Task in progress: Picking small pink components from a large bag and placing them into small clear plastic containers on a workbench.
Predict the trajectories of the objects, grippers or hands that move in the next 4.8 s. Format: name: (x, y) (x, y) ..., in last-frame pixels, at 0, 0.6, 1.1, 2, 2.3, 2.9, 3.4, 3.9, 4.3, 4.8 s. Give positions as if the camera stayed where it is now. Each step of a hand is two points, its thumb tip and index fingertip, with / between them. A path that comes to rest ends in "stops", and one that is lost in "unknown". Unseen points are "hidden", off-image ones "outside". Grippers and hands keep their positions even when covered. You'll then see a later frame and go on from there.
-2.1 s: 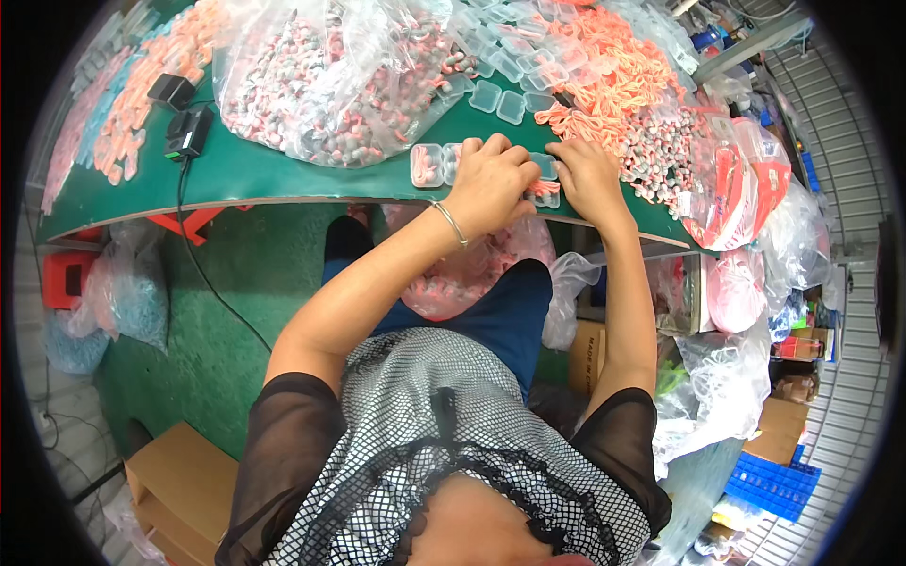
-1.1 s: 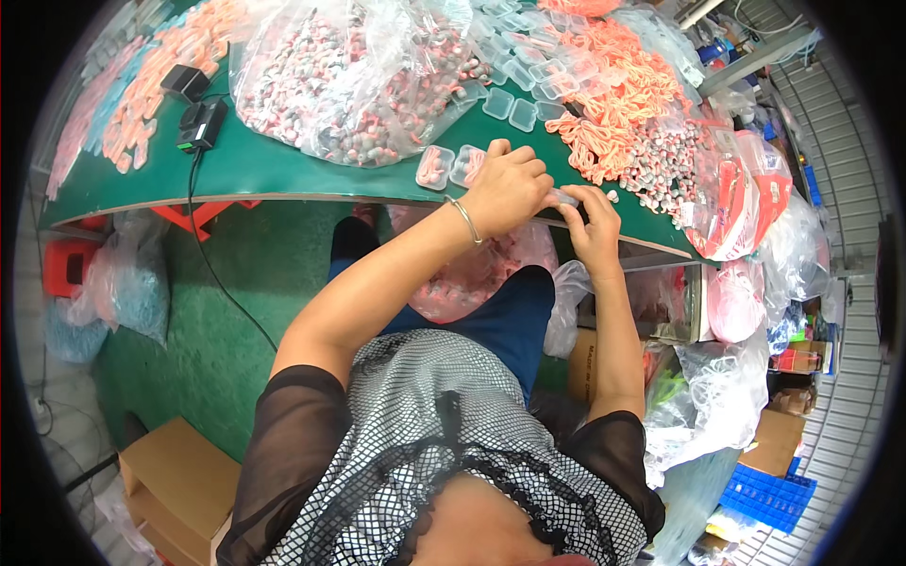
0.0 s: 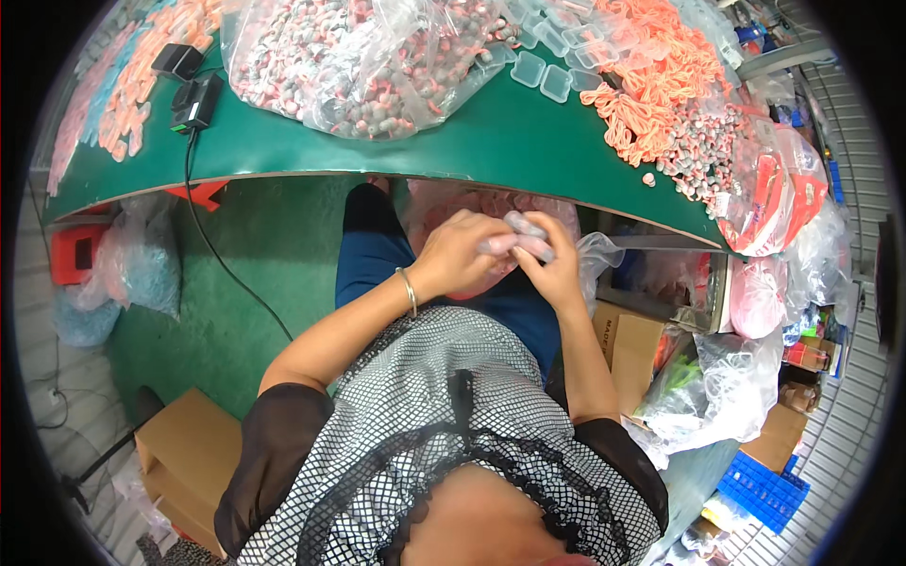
small clear plastic case: (542, 76) (542, 76) (542, 82) (541, 120) (541, 120) (545, 119) (551, 124) (541, 138) (538, 139) (538, 149)
coiled orange cord: hidden hidden hidden hidden hidden hidden (585, 97) (546, 138) (534, 145) (535, 147)
pink and grey earplug: (648, 180) (648, 180) (648, 180) (646, 179) (645, 179) (554, 136) (544, 152) (544, 152) (544, 152) hidden
left hand: (499, 249)/(507, 229) (465, 259)/(453, 248) (500, 163)/(508, 151) (478, 53)/(486, 42) (494, 102)/(500, 97) (541, 134)/(534, 129) (543, 156)/(541, 123) (527, 171)/(527, 135) (526, 171)/(526, 136) (529, 166)/(533, 123)
right hand: (512, 247)/(525, 216) (477, 251)/(488, 244) (569, 108)/(563, 94) (641, 172)/(645, 164) (638, 179)/(643, 169) (554, 135)/(557, 129) (597, 91)/(593, 82) (561, 136)/(559, 130) (554, 148)/(550, 133) (552, 158)/(553, 134)

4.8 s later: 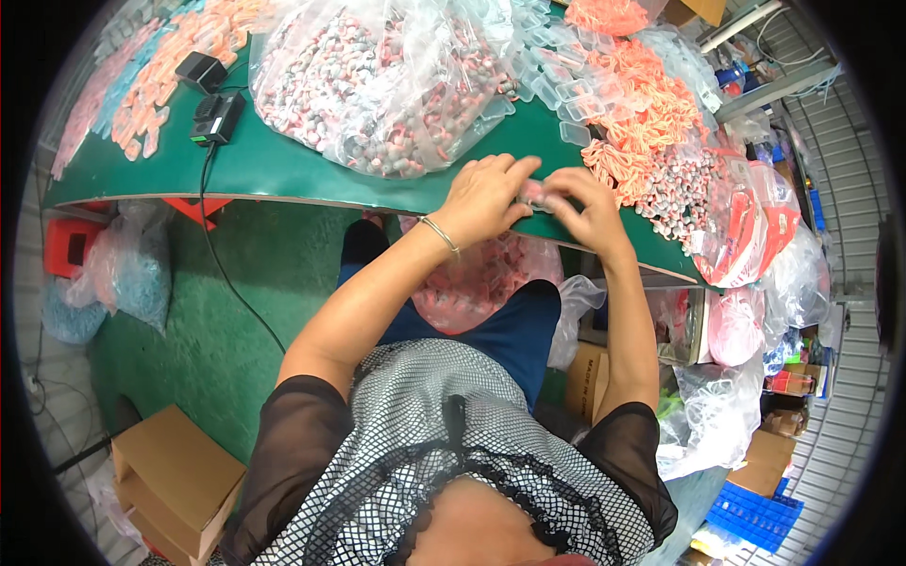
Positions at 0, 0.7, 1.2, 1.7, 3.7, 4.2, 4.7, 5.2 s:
small clear plastic case: (535, 194) (513, 199) (511, 203) (511, 203) (511, 203) hidden hidden hidden
small clear plastic case: (498, 110) (507, 113) (525, 143) (553, 180) (561, 187) (554, 185) (541, 186) (539, 187)
coiled orange cord: (532, 192) (513, 199) (509, 194) hidden hidden hidden hidden hidden
coiled orange cord: hidden hidden hidden hidden hidden (590, 152) (592, 170) (539, 189)
pink and grey earplug: hidden hidden (520, 126) hidden (565, 200) (547, 203) stops
left hand: (527, 209)/(533, 170) (499, 216)/(505, 188) (492, 159)/(500, 142) (544, 159)/(544, 157) (542, 194)/(548, 178) (538, 204)/(542, 172) (524, 209)/(529, 178) (522, 208)/(527, 175)
right hand: (548, 202)/(550, 181) (509, 129)/(504, 107) (542, 172)/(535, 162) (556, 208)/(553, 198) (559, 204)/(566, 195) (594, 158)/(598, 151) (588, 173)/(587, 166) (563, 201)/(558, 193)

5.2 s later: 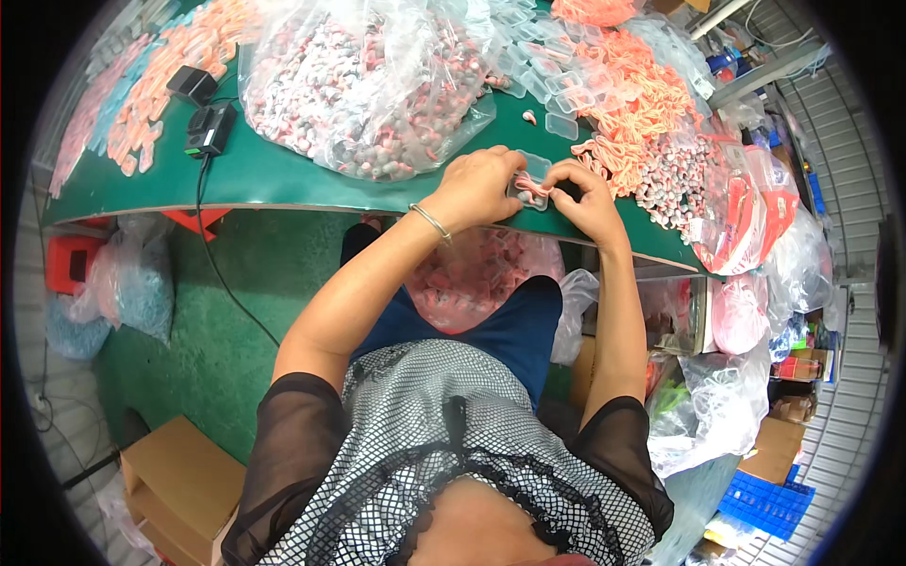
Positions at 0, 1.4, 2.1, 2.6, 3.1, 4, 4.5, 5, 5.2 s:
small clear plastic case: (531, 181) (529, 176) (525, 177) (524, 179) (527, 178) (532, 183) (530, 184) (513, 176) (511, 182)
left hand: (515, 204)/(519, 170) (515, 184)/(514, 168) (512, 187)/(513, 166) (512, 191)/(512, 166) (513, 188)/(510, 171) (517, 198)/(515, 170) (515, 191)/(516, 171) (502, 187)/(503, 168) (506, 199)/(501, 174)
right hand: (556, 194)/(550, 186) (533, 186)/(537, 168) (526, 186)/(529, 166) (539, 180)/(531, 163) (527, 192)/(528, 166) (535, 185)/(533, 172) (531, 198)/(531, 174) (546, 154)/(550, 137) (556, 142)/(562, 128)

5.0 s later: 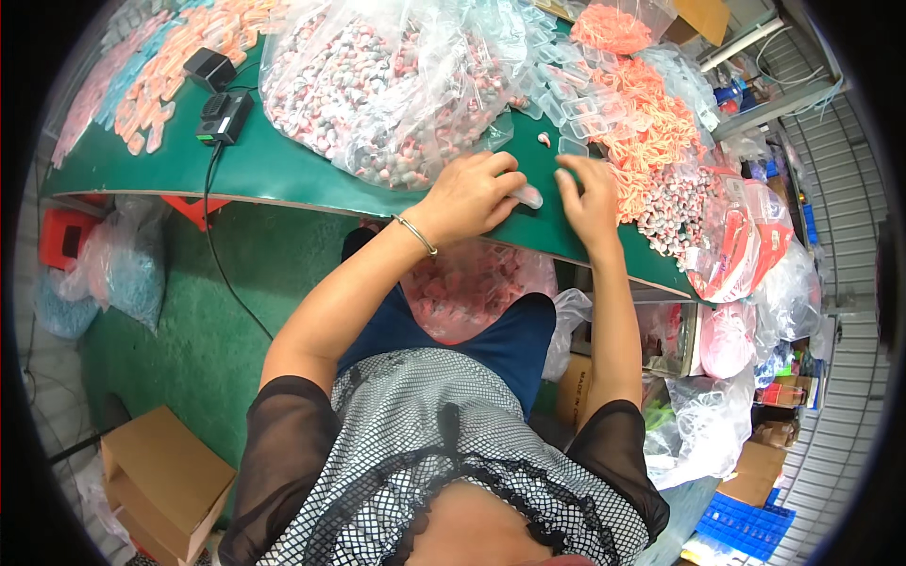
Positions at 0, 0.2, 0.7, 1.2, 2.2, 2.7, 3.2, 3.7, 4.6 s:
small clear plastic case: (573, 144) (575, 146) (562, 168) (562, 204) (566, 205) (564, 202) (563, 208) (558, 208) (560, 220)
coiled orange cord: hidden hidden hidden hidden hidden hidden (587, 167) (555, 210) (554, 214)
left hand: (514, 205)/(516, 187) (517, 218)/(514, 193) (522, 141)/(531, 138) (524, 148)/(524, 146) (556, 219)/(550, 211) (551, 227)/(556, 206) (542, 231)/(546, 209) (537, 233)/(548, 203) (540, 226)/(550, 197)
right hand: (558, 176)/(562, 160) (566, 166)/(574, 152) (550, 189)/(565, 144) (545, 229)/(551, 212) (573, 227)/(577, 219) (571, 221)/(570, 218) (588, 172)/(598, 175) (566, 216)/(570, 210) (564, 230)/(571, 210)

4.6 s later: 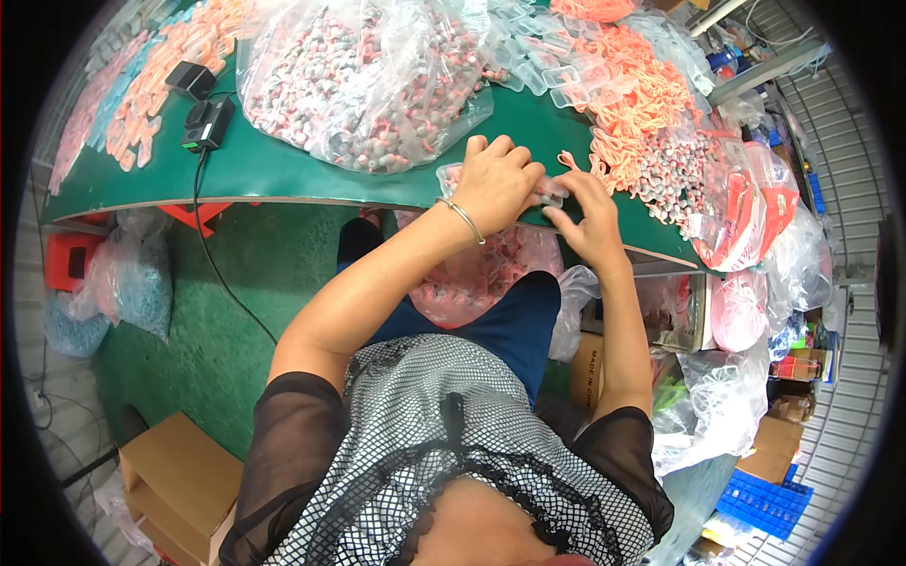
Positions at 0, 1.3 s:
small clear plastic case: (549, 191) (504, 183)
left hand: (531, 199)/(537, 169) (489, 192)/(500, 171)
right hand: (555, 203)/(561, 180) (547, 189)/(540, 181)

